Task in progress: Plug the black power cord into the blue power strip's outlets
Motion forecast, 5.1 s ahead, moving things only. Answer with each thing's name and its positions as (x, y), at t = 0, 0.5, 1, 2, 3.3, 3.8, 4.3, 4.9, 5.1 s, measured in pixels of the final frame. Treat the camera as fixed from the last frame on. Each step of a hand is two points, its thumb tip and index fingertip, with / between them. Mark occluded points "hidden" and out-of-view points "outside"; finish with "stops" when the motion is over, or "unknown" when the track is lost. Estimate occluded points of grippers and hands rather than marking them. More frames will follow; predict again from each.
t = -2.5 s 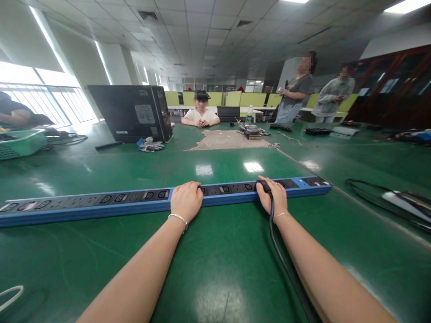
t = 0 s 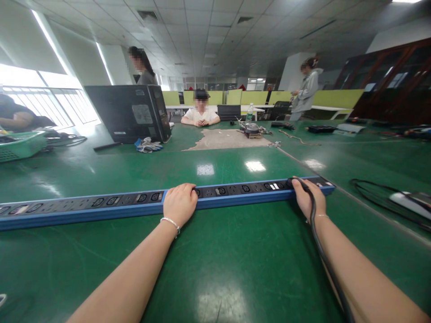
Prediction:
black power cord: (316, 235) (315, 235) (315, 236) (339, 238) (328, 237) (343, 238) (326, 238) (325, 237) (321, 235)

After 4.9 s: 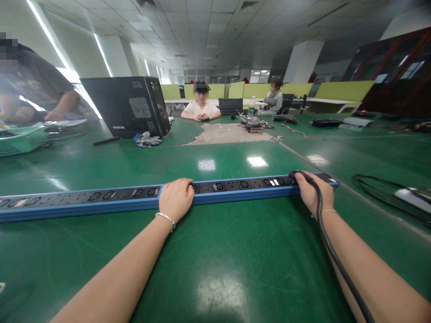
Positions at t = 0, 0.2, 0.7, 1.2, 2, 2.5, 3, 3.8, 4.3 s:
black power cord: (324, 233) (320, 231) (323, 231) (323, 230) (322, 231) (320, 234) (331, 235) (289, 233) (281, 238)
right hand: (297, 176)/(298, 174) (295, 176)/(297, 174) (297, 177)/(298, 173) (297, 178)/(300, 176) (296, 179)/(296, 175) (295, 179)/(296, 175) (301, 173)/(299, 172) (260, 178)/(262, 174) (258, 183)/(259, 177)

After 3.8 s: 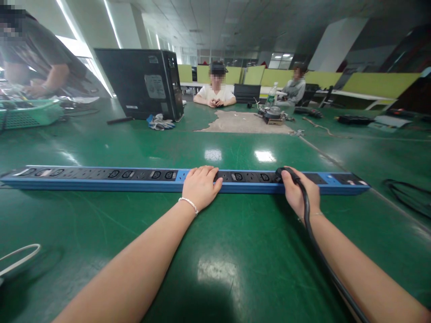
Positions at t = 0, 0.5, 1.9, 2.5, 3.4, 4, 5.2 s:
black power cord: (310, 231) (299, 235) (298, 226) (309, 255) (310, 254) (299, 243) (238, 249)
left hand: (221, 178)/(218, 170) (221, 178)/(219, 170) (228, 185)/(220, 171) (227, 186)/(220, 170) (227, 186)/(220, 170) (227, 186)/(218, 168) (222, 183)/(229, 166)
right hand: (284, 173)/(284, 169) (280, 177)/(281, 171) (277, 181)/(280, 169) (276, 180)/(278, 171) (277, 179)/(278, 171) (274, 175)/(274, 167) (223, 175)/(226, 168)

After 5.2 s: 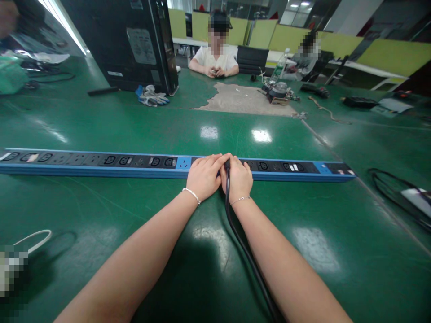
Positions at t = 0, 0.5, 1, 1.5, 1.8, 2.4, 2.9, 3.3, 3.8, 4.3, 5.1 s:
black power cord: (234, 230) (230, 231) (235, 242) (240, 251) (236, 246) (233, 243) (233, 245) (234, 246) (231, 239) (222, 221) (184, 231)
left hand: (222, 172)/(230, 155) (223, 173)/(232, 159) (237, 171)/(231, 160) (232, 164)/(230, 165) (231, 159)/(229, 158) (231, 159)/(228, 157) (231, 159)/(228, 157) (231, 161)/(226, 158) (231, 160)/(224, 159) (224, 126)/(216, 128) (183, 156)/(180, 158)
right hand: (224, 164)/(227, 156) (229, 177)/(228, 158) (230, 179)/(227, 158) (229, 176)/(228, 159) (232, 175)/(229, 159) (234, 173)/(229, 160) (233, 173)/(229, 160) (232, 174)/(227, 161) stops

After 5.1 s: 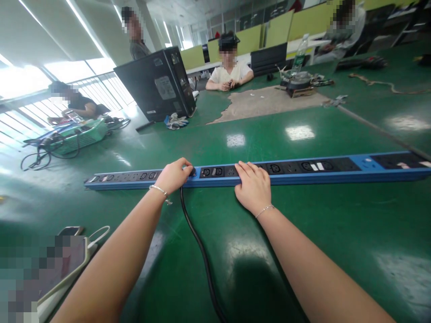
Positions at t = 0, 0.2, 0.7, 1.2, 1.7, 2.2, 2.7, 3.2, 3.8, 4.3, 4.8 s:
black power cord: (195, 235) (195, 236) (199, 238) (201, 242) (200, 238) (184, 230) (163, 242) (166, 242) (173, 242) (176, 245) (175, 245)
left hand: (192, 167)/(191, 169) (193, 168)/(192, 170) (195, 170)/(193, 170) (196, 168)/(193, 169) (196, 169)/(193, 170) (162, 144)/(160, 147) (153, 171)/(154, 172) (159, 169)/(158, 171) stops

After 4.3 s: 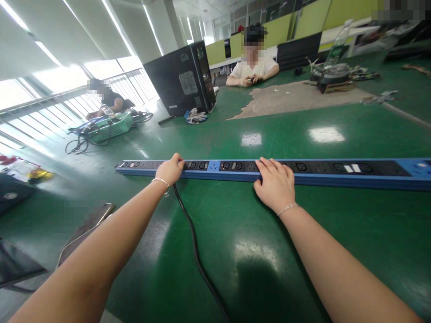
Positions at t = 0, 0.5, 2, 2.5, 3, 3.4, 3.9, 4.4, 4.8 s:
black power cord: (193, 231) (192, 231) (203, 226) (203, 225) (202, 224) (205, 228) (210, 232) stops
left hand: (183, 161)/(181, 161) (183, 161)/(181, 161) (211, 159)/(211, 165) (212, 160)/(210, 167) (215, 161)/(211, 163) (217, 161)/(211, 162) (217, 162)/(213, 163) (216, 160)/(211, 165) (216, 160)/(209, 164)
right hand: (260, 178)/(256, 162) (260, 178)/(256, 162) (260, 179)/(256, 162) (260, 178)/(257, 161) (260, 179)/(256, 162) (260, 178)/(256, 162) (267, 177)/(267, 160) (275, 183)/(271, 162) (275, 182)/(271, 162)

